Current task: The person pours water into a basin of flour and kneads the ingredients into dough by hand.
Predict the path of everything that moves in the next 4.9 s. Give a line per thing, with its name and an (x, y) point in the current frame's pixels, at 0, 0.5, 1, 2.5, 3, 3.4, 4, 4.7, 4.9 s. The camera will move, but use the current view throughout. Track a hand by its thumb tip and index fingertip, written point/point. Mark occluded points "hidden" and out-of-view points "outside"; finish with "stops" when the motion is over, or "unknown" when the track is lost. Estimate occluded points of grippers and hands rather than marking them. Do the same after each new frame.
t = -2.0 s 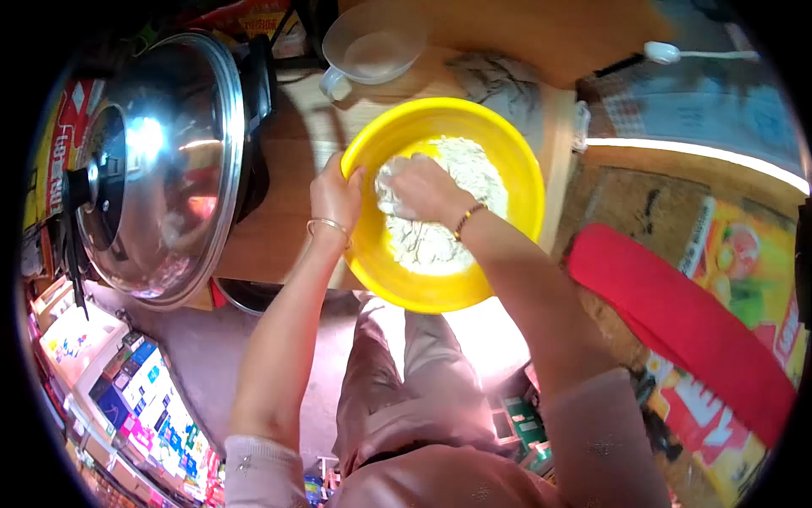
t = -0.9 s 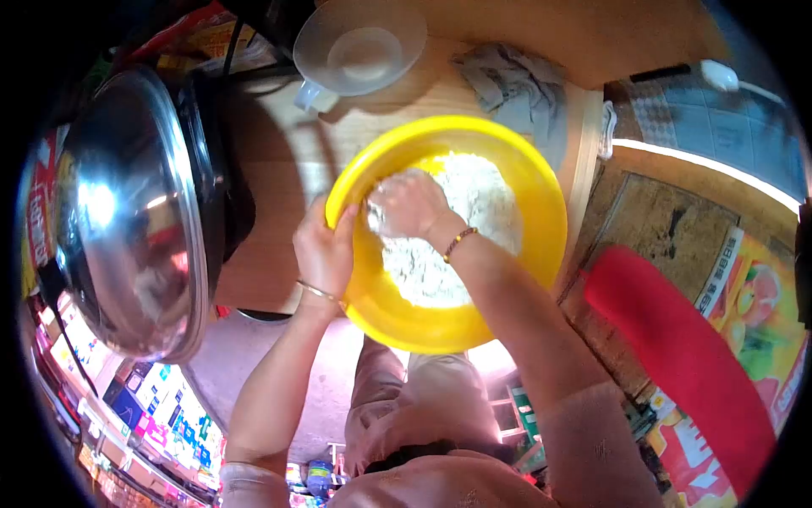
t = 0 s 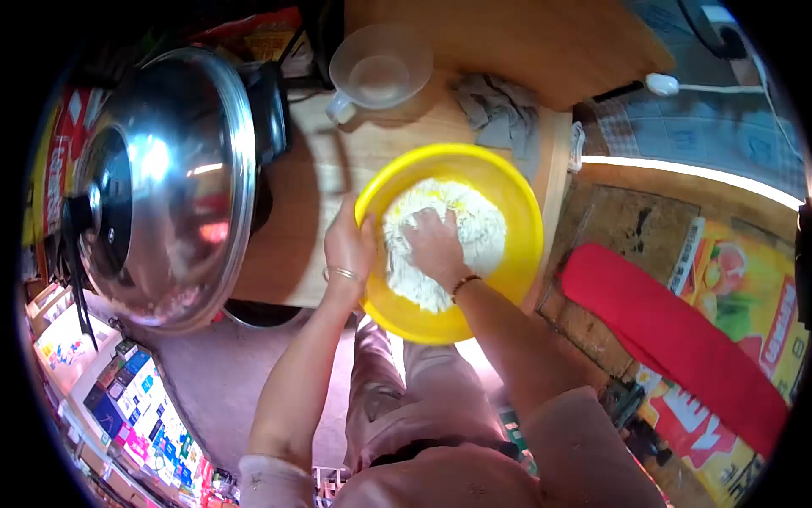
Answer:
shaggy flour dough: (444, 243) (437, 233) (441, 247) (433, 243) (436, 246) (439, 243) (440, 248) (436, 247) (428, 251)
left hand: (370, 215)/(361, 203) (369, 215)/(361, 200) (367, 210)/(356, 205) (362, 214)/(348, 201) (368, 225)/(360, 221) (369, 223)/(359, 215) (365, 229)/(357, 222) (361, 223)/(351, 206) (362, 220)/(348, 202)
right hand: (412, 255)/(411, 237) (392, 222)/(393, 211) (424, 291)/(425, 281) (416, 219)/(427, 194) (396, 253)/(398, 241) (390, 234)/(389, 216) (409, 284)/(414, 275) (386, 256)/(390, 233) (444, 240)/(466, 215)

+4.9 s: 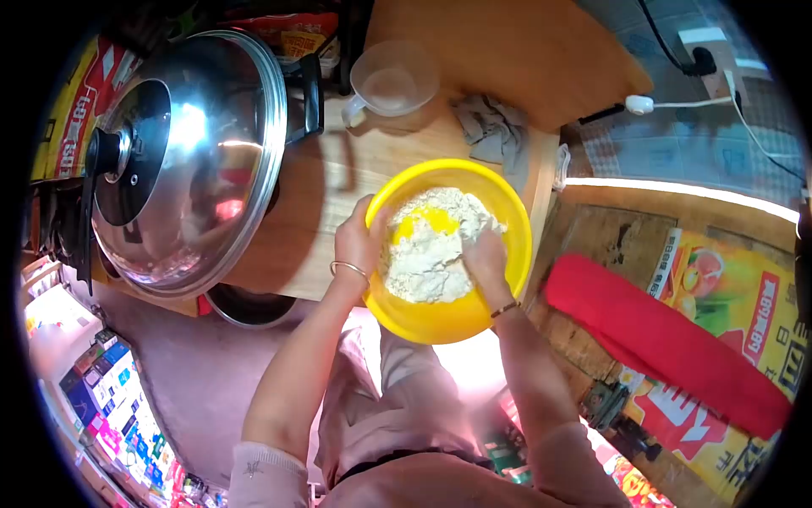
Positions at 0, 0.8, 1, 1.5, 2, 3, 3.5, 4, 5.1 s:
yellow plastic basin: (445, 250) (451, 248) (453, 244) (462, 244) stops
clear plastic measuring cup: (393, 80) (393, 80) (393, 80) (393, 80) (393, 80) (428, 200) (401, 341) (378, 346) (396, 293)
shaggy flour dough: (435, 249) (438, 248) (434, 248) (446, 245) (451, 228) (475, 235) (478, 237) (466, 242) (454, 237)
left hand: (383, 212)/(371, 196) (383, 212)/(371, 198) (383, 210)/(371, 196) (393, 213)/(379, 199) (377, 188)/(350, 170) (367, 219)/(356, 168) (350, 347)/(337, 302) (330, 350)/(313, 308) (327, 306)/(310, 258)
right hand: (451, 240)/(472, 219) (466, 215)/(472, 211) (444, 256)/(452, 219) (416, 253)/(413, 228) (431, 218)/(426, 201) (476, 233)/(450, 223) (445, 251)/(411, 240) (433, 288)/(434, 281) (494, 169)/(479, 168)

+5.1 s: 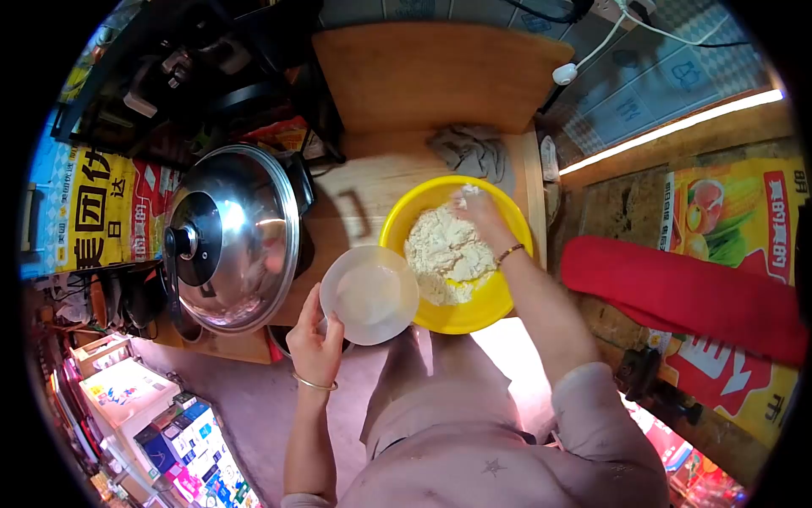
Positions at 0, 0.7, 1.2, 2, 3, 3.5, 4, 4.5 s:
yellow plastic basin: (457, 254) (457, 254) (457, 254) (457, 254) (419, 248) (419, 240) (409, 246) (408, 260)
clear plastic measuring cup: (369, 295) (399, 270) (387, 245) (387, 147) stops
shaggy flour dough: (448, 253) (441, 251) (439, 263) (419, 254) (427, 253) (420, 240) (424, 242) (420, 258)
left hand: (332, 313)/(316, 284) (360, 284)/(347, 252) (346, 260)/(336, 233) (365, 169)/(352, 159) (370, 228)/(352, 207) (366, 260)/(349, 242) (356, 246)/(346, 233) (352, 257)/(338, 238)
right hand: (461, 187)/(453, 190) (449, 235)/(434, 236) (451, 225)/(440, 229) (425, 255)/(416, 236) (411, 293)/(395, 270) (388, 234)/(381, 220) (386, 283)/(384, 279) (400, 233)/(403, 221)

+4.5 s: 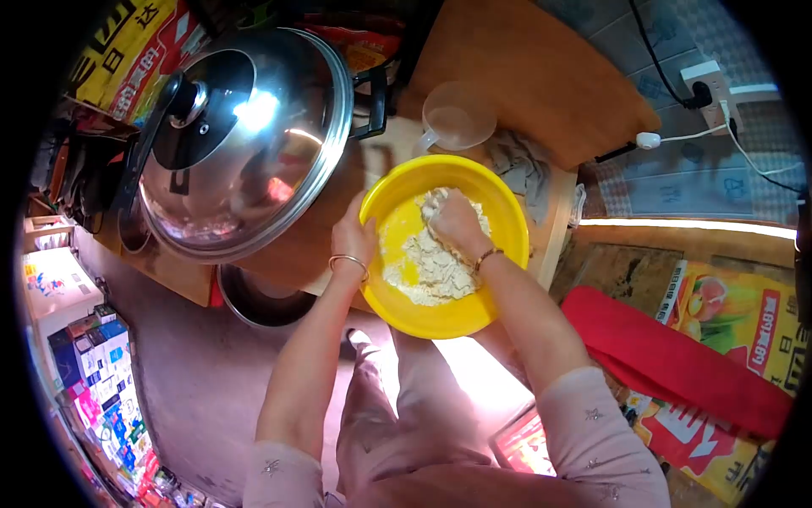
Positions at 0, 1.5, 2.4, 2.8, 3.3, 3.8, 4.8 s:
yellow plastic basin: (443, 246) (438, 262) (436, 263) stops
shaggy flour dough: (438, 250) (435, 260) (432, 270) (431, 260) (423, 274) (424, 264) (427, 272)
left hand: (370, 220)/(362, 191) (369, 230)/(363, 209) (367, 227)/(361, 207) (364, 226)/(360, 207) (364, 234)/(357, 214) stops
right hand: (428, 215)/(434, 205) (406, 264)/(413, 256) (427, 289)/(428, 280) (393, 242)/(398, 223) (411, 234)/(412, 224) (395, 257)/(397, 238) (404, 287)/(409, 264)

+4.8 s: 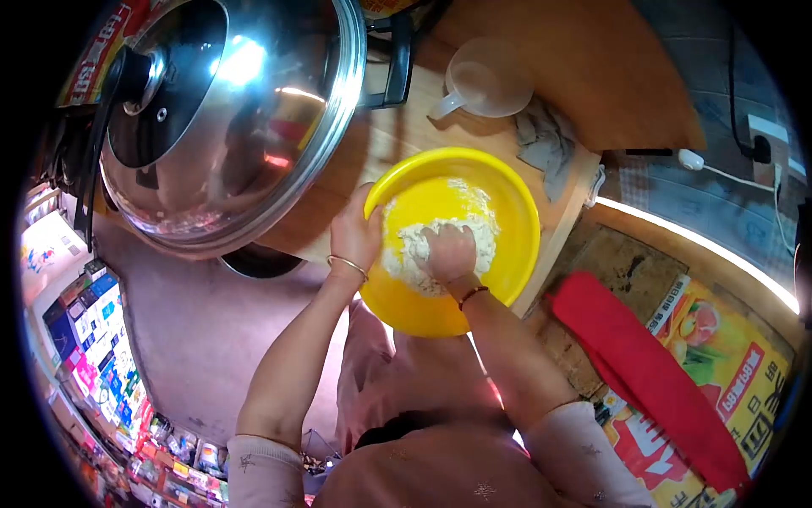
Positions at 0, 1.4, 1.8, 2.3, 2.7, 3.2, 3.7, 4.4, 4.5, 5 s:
yellow plastic basin: (449, 241) (448, 238) (448, 236) (442, 249) (447, 239) (441, 244) (438, 247) (445, 260) (448, 247) (454, 235)
left hand: (379, 208)/(372, 186) (376, 206)/(371, 186) (377, 201)/(371, 184) (372, 207)/(364, 189) (376, 205)/(369, 187) (377, 205)/(370, 187) (372, 206)/(365, 189) (373, 246)/(354, 224) (382, 213)/(368, 194) (385, 202)/(376, 191)
right hand: (417, 259)/(424, 236) (403, 243)/(413, 224) (391, 217)/(393, 196) (431, 301)/(438, 293) (401, 247)/(411, 233) (386, 219)/(393, 200) (446, 243)/(446, 238) (459, 227)/(474, 204) (424, 197)/(446, 180) (398, 231)/(400, 222)

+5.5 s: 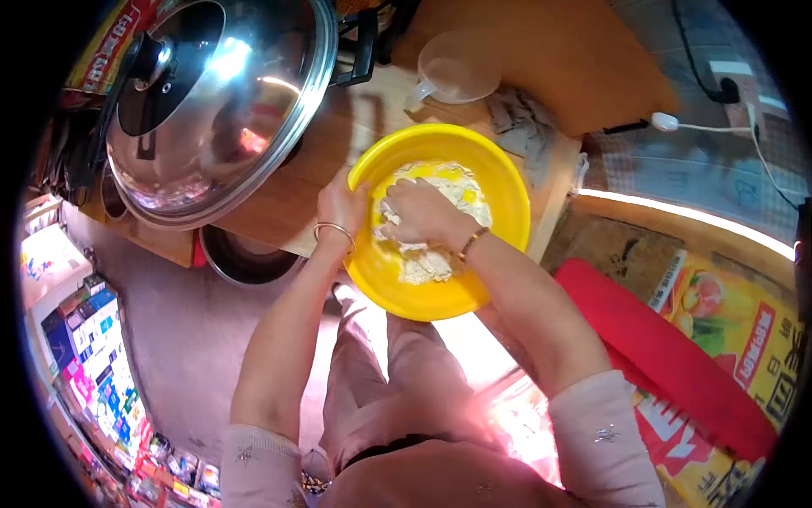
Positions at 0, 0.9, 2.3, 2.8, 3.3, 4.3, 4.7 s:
yellow plastic basin: (436, 221) (437, 207) (439, 221) (438, 212) (435, 204) (431, 193) (432, 211)
shaggy flour dough: (431, 224) (433, 208) (439, 225) (435, 225) (435, 213) (430, 202) (435, 221)
right hand: (390, 226)/(396, 211) (383, 188)/(391, 179) (371, 203)/(379, 201) (421, 203)/(427, 188) (401, 190)/(406, 178) (378, 180)/(386, 172) (394, 221)/(404, 212)

